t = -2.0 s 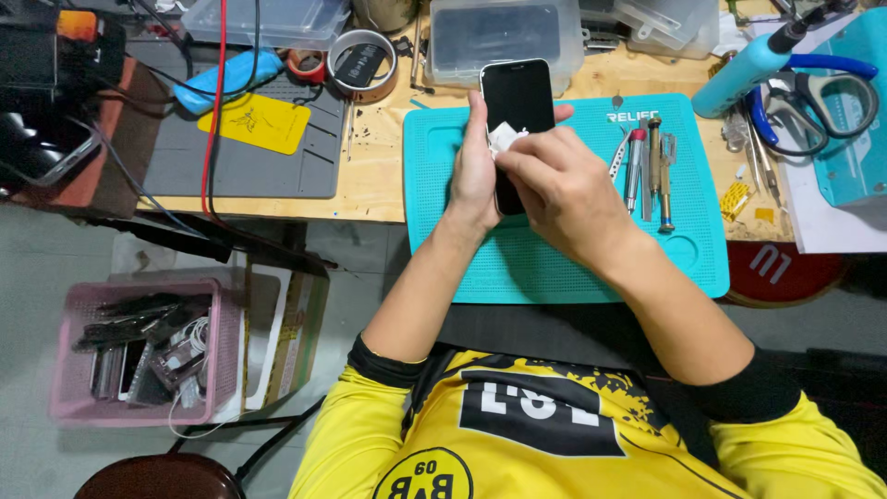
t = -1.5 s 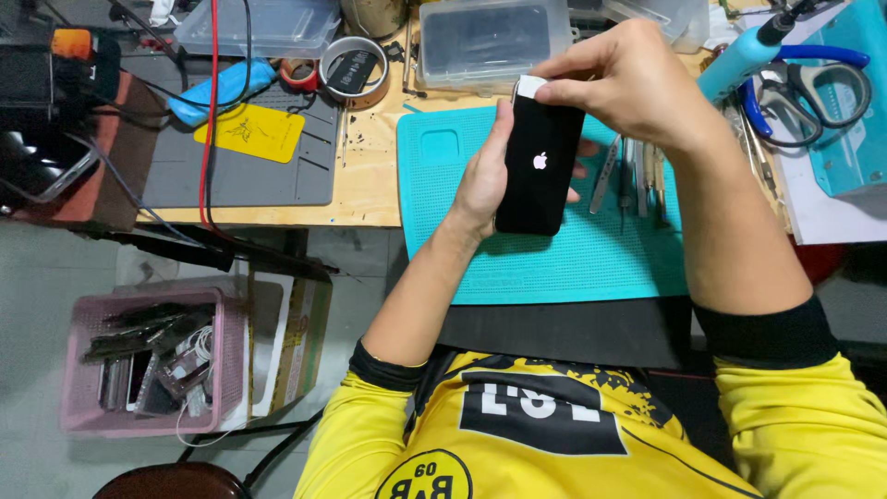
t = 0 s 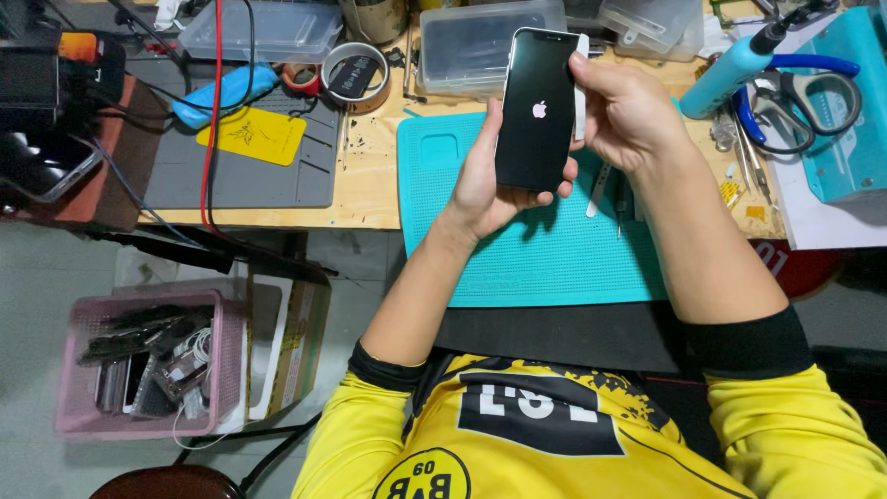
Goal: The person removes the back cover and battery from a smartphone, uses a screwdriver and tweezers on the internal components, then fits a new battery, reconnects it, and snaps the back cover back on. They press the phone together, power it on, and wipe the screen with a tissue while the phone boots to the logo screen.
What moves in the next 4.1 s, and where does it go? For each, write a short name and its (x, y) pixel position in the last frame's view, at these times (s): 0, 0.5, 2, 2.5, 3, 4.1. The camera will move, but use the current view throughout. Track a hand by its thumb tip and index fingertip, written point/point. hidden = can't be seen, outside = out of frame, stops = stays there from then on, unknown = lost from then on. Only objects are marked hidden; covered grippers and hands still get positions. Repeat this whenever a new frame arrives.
smartphone with black screen and pale green back: (538, 109) (542, 115) (522, 117) (500, 108) (501, 109) (522, 114)
white tissue: (579, 89) (584, 82) (517, 120) (632, 126) stops
left hand: (483, 97)/(572, 135) (488, 98)/(577, 119) (479, 94)/(530, 92) (457, 96)/(523, 78) (458, 99)/(525, 86) (475, 100)/(533, 91)
right hand: (560, 28)/(530, 60) (561, 49)/(557, 74) (535, 146)/(517, 131) (636, 120)/(642, 108) (546, 181)/(556, 128) (523, 137)/(510, 120)

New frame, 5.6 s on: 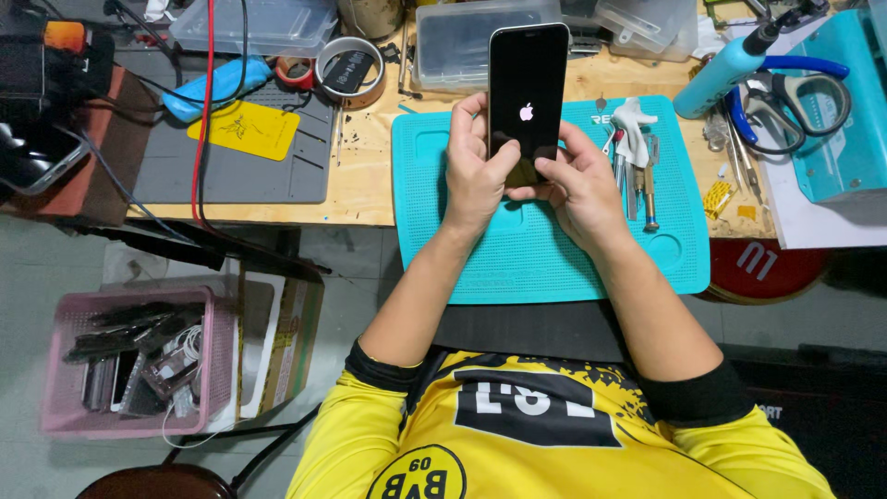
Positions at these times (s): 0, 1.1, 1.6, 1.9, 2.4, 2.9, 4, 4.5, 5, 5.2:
smartphone with black screen and pale green back: (525, 109) (520, 121) (518, 120) (516, 122) (519, 121) (515, 121) (504, 130) (507, 141) stops
left hand: (516, 135)/(495, 88) (508, 145)/(490, 99) (506, 141)/(490, 98) (509, 142)/(489, 99) (508, 143)/(490, 97) (508, 139)/(489, 94) (514, 163)/(516, 121) (498, 155)/(517, 128) (499, 160)/(521, 146) (506, 168)/(519, 143)
right hand: (524, 139)/(515, 95) (515, 148)/(512, 104) (516, 143)/(506, 114) (517, 142)/(506, 112) (517, 144)/(506, 112) (511, 141)/(501, 111) (524, 215)/(528, 163) (517, 221)/(527, 156) (517, 214)/(524, 158) (518, 212)/(527, 157)

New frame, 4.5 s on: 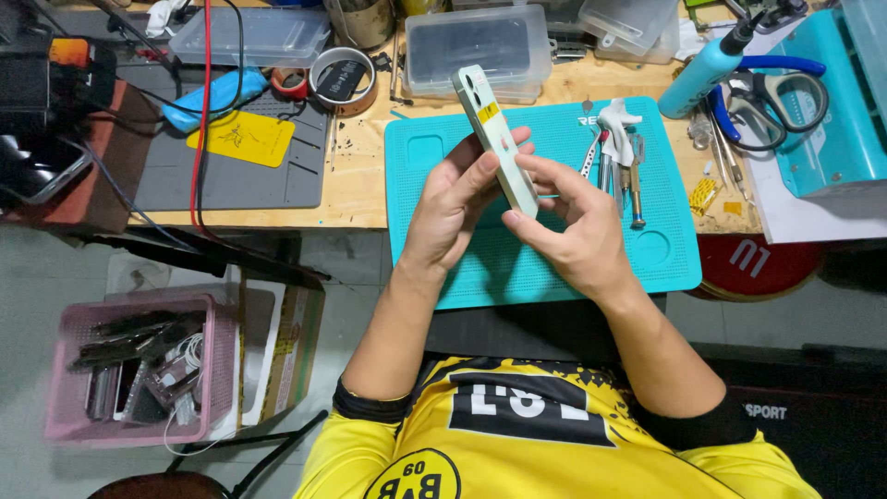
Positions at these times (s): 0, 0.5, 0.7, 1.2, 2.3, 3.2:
left hand: (487, 157)/(506, 131) (490, 162)/(512, 149) (496, 169)/(510, 146) (487, 164)/(490, 134) (480, 142)/(496, 120) (442, 143)/(513, 127)
right hand: (508, 220)/(516, 158) (508, 214)/(514, 159) (509, 212)/(517, 158) (507, 212)/(514, 161) (569, 155)/(511, 148) (589, 139)/(592, 138)

